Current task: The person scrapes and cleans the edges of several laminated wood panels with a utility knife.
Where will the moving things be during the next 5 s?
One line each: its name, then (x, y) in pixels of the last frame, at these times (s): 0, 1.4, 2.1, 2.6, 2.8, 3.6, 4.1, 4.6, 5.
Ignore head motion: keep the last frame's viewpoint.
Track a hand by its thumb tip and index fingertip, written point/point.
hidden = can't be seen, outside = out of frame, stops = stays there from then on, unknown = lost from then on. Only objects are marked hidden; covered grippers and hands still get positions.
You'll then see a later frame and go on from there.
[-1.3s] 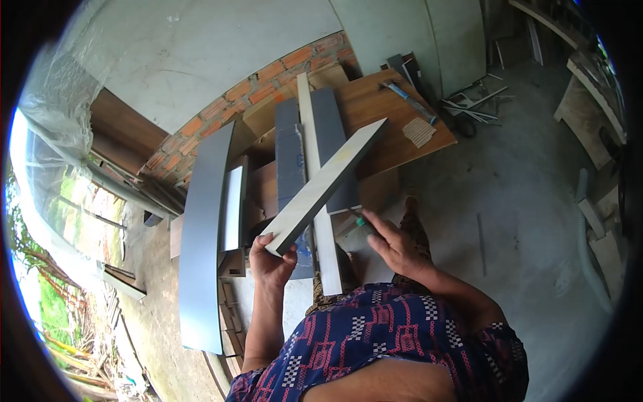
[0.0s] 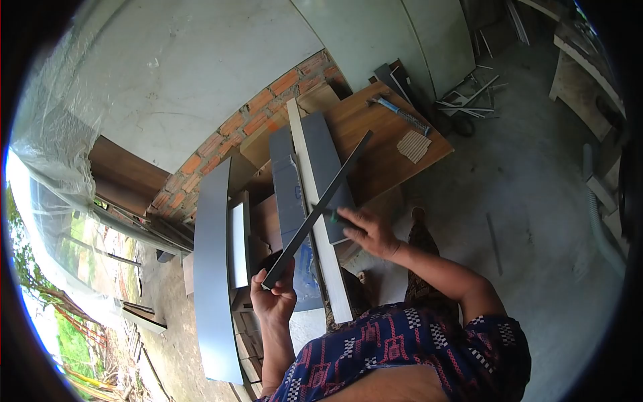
short beige laminated panel: (320, 208) (316, 223) (327, 227) (333, 231) (333, 230) (331, 234) (322, 252) (298, 244) (305, 214)
green utility knife: (337, 216) (369, 211) (369, 221) (309, 287) (328, 252) (392, 215) (374, 220) (334, 201) (326, 177)
left hand: (260, 272)/(280, 256) (273, 271)/(276, 254) (296, 284)/(294, 273) (306, 296)/(301, 284) (308, 298)/(301, 283) (310, 304)/(306, 291) (309, 308)/(307, 292) (310, 304)/(317, 291) (323, 258)/(333, 250)
right hand: (347, 231)/(342, 210) (376, 223)/(373, 209) (381, 236)/(378, 215) (334, 298)/(318, 278) (351, 265)/(339, 245) (387, 217)/(381, 223) (370, 223)/(368, 226) (326, 203)/(329, 207) (322, 186)/(328, 189)

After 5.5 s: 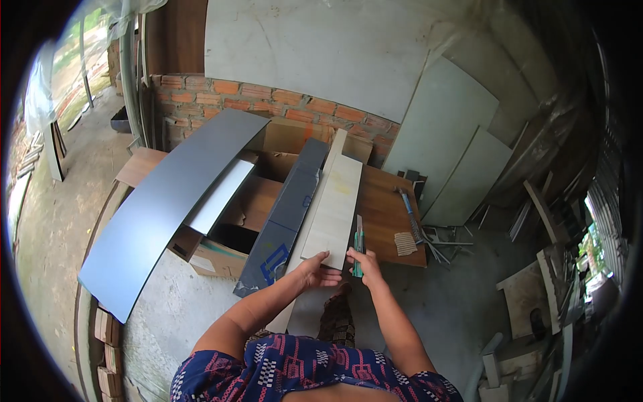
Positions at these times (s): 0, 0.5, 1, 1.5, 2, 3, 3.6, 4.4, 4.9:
green utility knife: (359, 246) (365, 313) (339, 339) (348, 335) (347, 336) (346, 331) (353, 310) (365, 265) (257, 223)
large gray laminated panel: (166, 201) (166, 201) (166, 201) (166, 201) (166, 201) (163, 204) (165, 204) (160, 211) (166, 219)
left hand: (328, 251)/(337, 268) (390, 293)/(389, 290) outside/(474, 357) (228, 228)/(231, 234) (206, 222)/(210, 234) (146, 249)/(155, 245) (160, 229)/(164, 224) (162, 230)/(169, 221) (139, 267)/(144, 255)
right hand: (352, 249)/(351, 250) (361, 310)/(353, 313) (343, 329)/(337, 333) (346, 328)/(340, 332) (345, 328)/(339, 333) (344, 327)/(339, 332) (347, 324)/(342, 329) (359, 269)/(352, 263) (252, 223)/(242, 223)

